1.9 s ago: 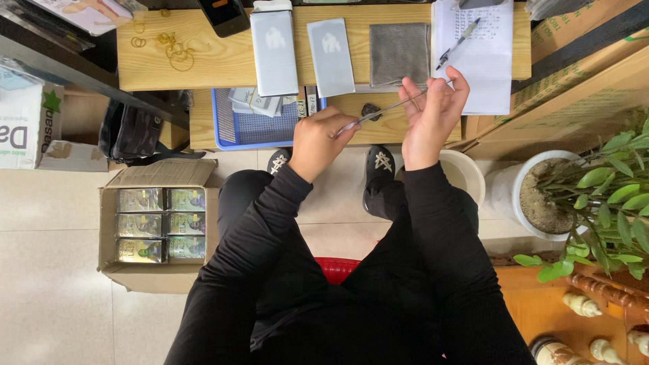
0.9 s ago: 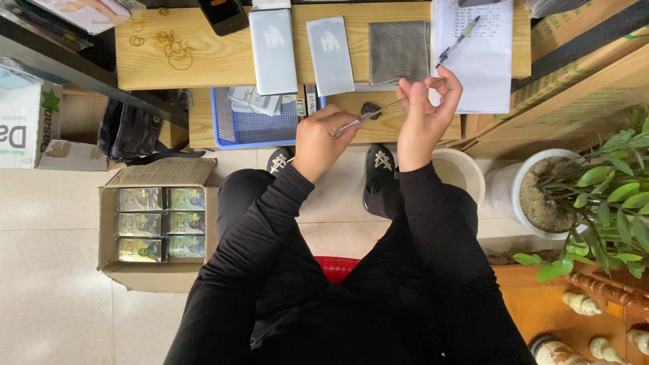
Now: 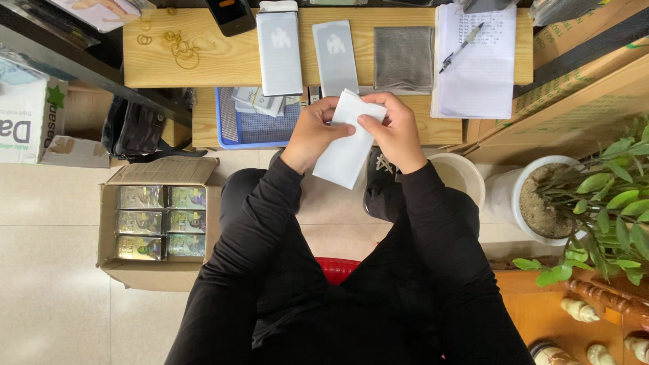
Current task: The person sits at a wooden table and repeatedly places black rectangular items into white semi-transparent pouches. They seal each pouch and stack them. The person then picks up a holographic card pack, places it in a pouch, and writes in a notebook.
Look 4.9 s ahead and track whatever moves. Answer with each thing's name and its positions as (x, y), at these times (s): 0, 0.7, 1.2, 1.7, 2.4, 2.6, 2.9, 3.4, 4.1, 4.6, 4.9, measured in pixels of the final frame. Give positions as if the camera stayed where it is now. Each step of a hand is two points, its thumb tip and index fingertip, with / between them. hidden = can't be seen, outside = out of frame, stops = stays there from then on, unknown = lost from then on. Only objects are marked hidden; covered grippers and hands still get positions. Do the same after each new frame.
white semi-transparent pouch: (348, 140) (286, 56) stops
white semi-transparent pouch: (336, 57) (335, 57) (346, 67) (321, 86) (363, 137) (372, 142) (380, 152) (389, 173) (352, 140) (362, 132) (362, 134)
black glass screen protector: hidden hidden hidden hidden (380, 91) (399, 92) (413, 89) (462, 83) (380, 137) (430, 140) (413, 132)
left hand: (361, 135)/(354, 106) (277, 43)/(256, 20) (290, 60)/(278, 48) (291, 54)/(344, 59) (356, 119)/(384, 134) (359, 118)/(401, 134) (363, 126)/(411, 146) (376, 149)/(415, 170) (351, 106)/(375, 112) (345, 107)/(384, 122) (362, 117)/(368, 108)
right hand: (362, 122)/(368, 103) (329, 90)/(359, 76) (354, 90)/(367, 98) (329, 126)/(329, 139) (397, 91)/(394, 94) (413, 86)/(412, 90) (440, 68)/(404, 59) (505, 48)/(475, 27) (404, 96)/(365, 92) (480, 73)/(432, 78) (478, 74)/(410, 73)

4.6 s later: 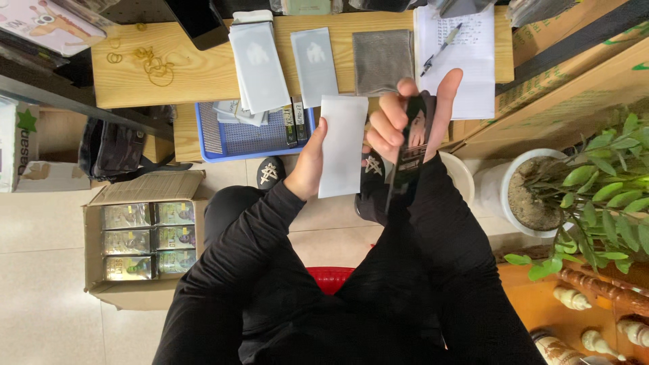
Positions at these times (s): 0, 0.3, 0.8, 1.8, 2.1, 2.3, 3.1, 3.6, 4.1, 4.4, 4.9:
white semi-transparent pouch: (342, 145) (343, 147) (345, 141) (333, 136) (343, 146) (345, 153) (336, 156) (328, 151) (329, 160) (334, 167) (342, 181)
black glass screen protector: (410, 154) (393, 145) (358, 128) (357, 118) (419, 95) (429, 92) (397, 114) (379, 136) (402, 109) (403, 99) (383, 105)
left hand: (324, 120)/(365, 132) (341, 130)/(348, 117) (366, 157)/(354, 115) (346, 145)/(346, 97) (342, 135)/(350, 141) (350, 148)/(354, 148) (343, 146)/(348, 125) (343, 148)/(341, 130) (338, 129)/(337, 137) (352, 151)/(348, 154) (357, 156)/(362, 157)
right hand: (456, 83)/(406, 93) (453, 84)/(385, 86) (372, 86)/(357, 77) (365, 96)/(370, 61) (471, 65)/(436, 32) (485, 67)/(450, 27) (420, 69)/(374, 63) (365, 115)/(343, 91) (428, 70)/(387, 56) (444, 62)/(406, 37) (421, 70)/(392, 40)

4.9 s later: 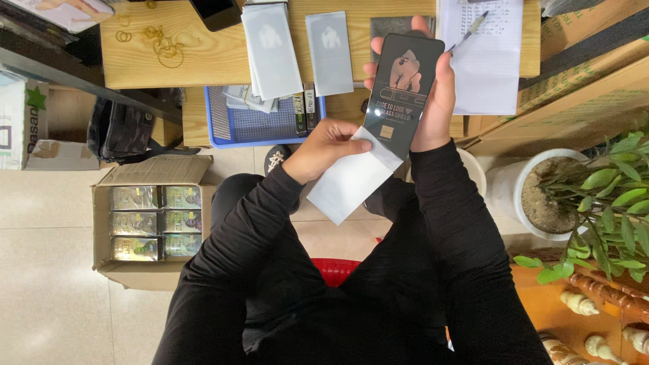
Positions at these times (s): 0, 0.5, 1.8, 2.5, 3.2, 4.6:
white semi-transparent pouch: (354, 175) (336, 143) (268, 55) stops
small bunch of white pouches: (330, 53) (330, 53) (328, 53) (320, 127) (351, 145) (373, 177)
left hand: (371, 150)/(376, 151) (336, 104)/(336, 109) (264, 35)/(230, 0) (318, 119)/(323, 108) (332, 128)/(364, 139) (360, 166)/(397, 175)
right hand: (446, 60)/(416, 27) (363, 113)/(341, 97) (338, 86)/(341, 92) (342, 131)/(357, 118) (369, 126)/(374, 122) (410, 127)/(411, 132)

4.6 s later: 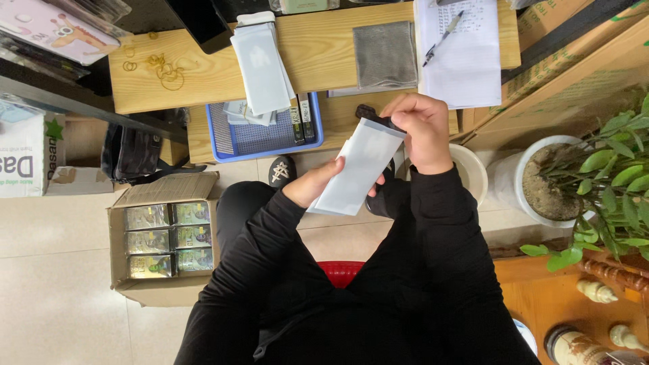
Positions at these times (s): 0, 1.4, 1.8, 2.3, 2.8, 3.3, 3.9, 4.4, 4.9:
small bunch of white pouches: (358, 168) (300, 161) (296, 161) (323, 156) (343, 141) (320, 137) (324, 139) (314, 140) (321, 141)
black glass screen protector: (386, 122) (314, 119) (310, 118) (346, 149) (352, 140) (413, 128) (372, 138) (382, 121) (364, 138)
left hand: (346, 159)/(384, 167) (285, 122)/(333, 121) (283, 119)/(324, 119) (326, 155)/(351, 157) (344, 155)/(349, 124) (304, 134)/(340, 120) (303, 128)/(313, 113) (319, 137)/(305, 110) (328, 134)/(311, 112)
right hand: (393, 120)/(395, 125) (318, 207)/(291, 164) (308, 216)/(286, 180) (363, 167)/(341, 117) (357, 126)/(368, 95) (451, 108)/(406, 72) (366, 131)/(379, 79) (411, 100)/(422, 64) (369, 112)/(369, 90)

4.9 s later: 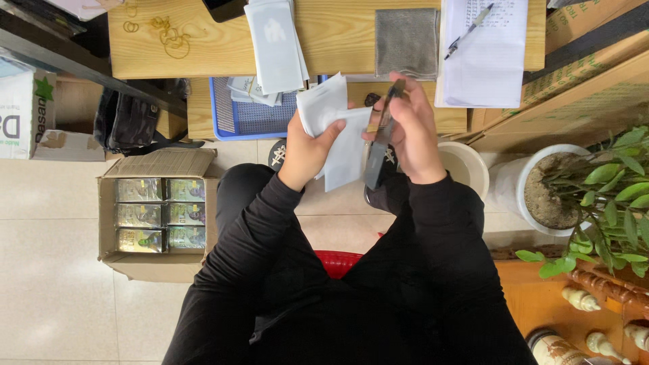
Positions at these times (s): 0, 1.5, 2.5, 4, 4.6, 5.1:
small bunch of white pouches: (336, 130) (354, 157) (349, 157) stops
black glass screen protector: (382, 132) (417, 104) (419, 102) (422, 103) (414, 104) (413, 104)
left hand: (344, 124)/(328, 98) (360, 136)/(365, 128) (362, 140)/(366, 135) (362, 143)/(363, 137) (364, 144)/(364, 141) (361, 142)/(361, 135)
right hand: (393, 105)/(392, 81) (454, 85)/(447, 79) (450, 81)/(447, 83) (434, 83)/(470, 71) (443, 77)/(446, 87) (440, 78)/(451, 89)

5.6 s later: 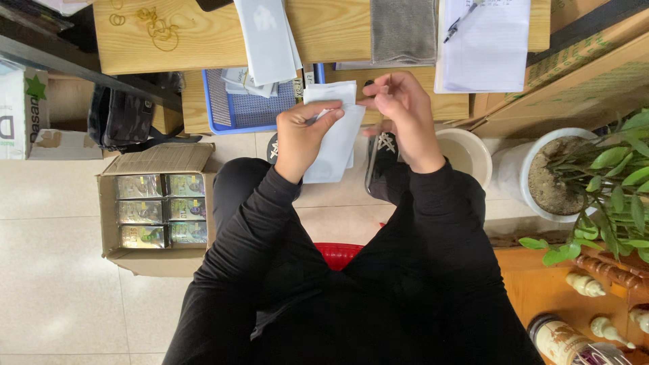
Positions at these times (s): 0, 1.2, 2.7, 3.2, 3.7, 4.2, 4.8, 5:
small bunch of white pouches: (333, 134) (349, 138) (339, 144) (338, 144) (339, 146) (340, 146) (336, 145) (335, 143)
black glass screen protector: (376, 137) (394, 120) (403, 94) (405, 95) (402, 96) (403, 96) (351, 101) hidden
left hand: (344, 115)/(342, 106) (355, 123)/(353, 115) (354, 132)/(344, 143) (355, 132)/(344, 140) (357, 134)/(341, 146) (358, 134)/(346, 144) (348, 117)/(337, 126) (342, 109)/(341, 118)
right hand: (376, 100)/(377, 88) (420, 79)/(397, 78) (426, 67)/(444, 69) (423, 68)/(450, 60) (409, 74)/(441, 63) (412, 73)/(443, 61) (355, 114)/(354, 82) (339, 138)/(334, 105)

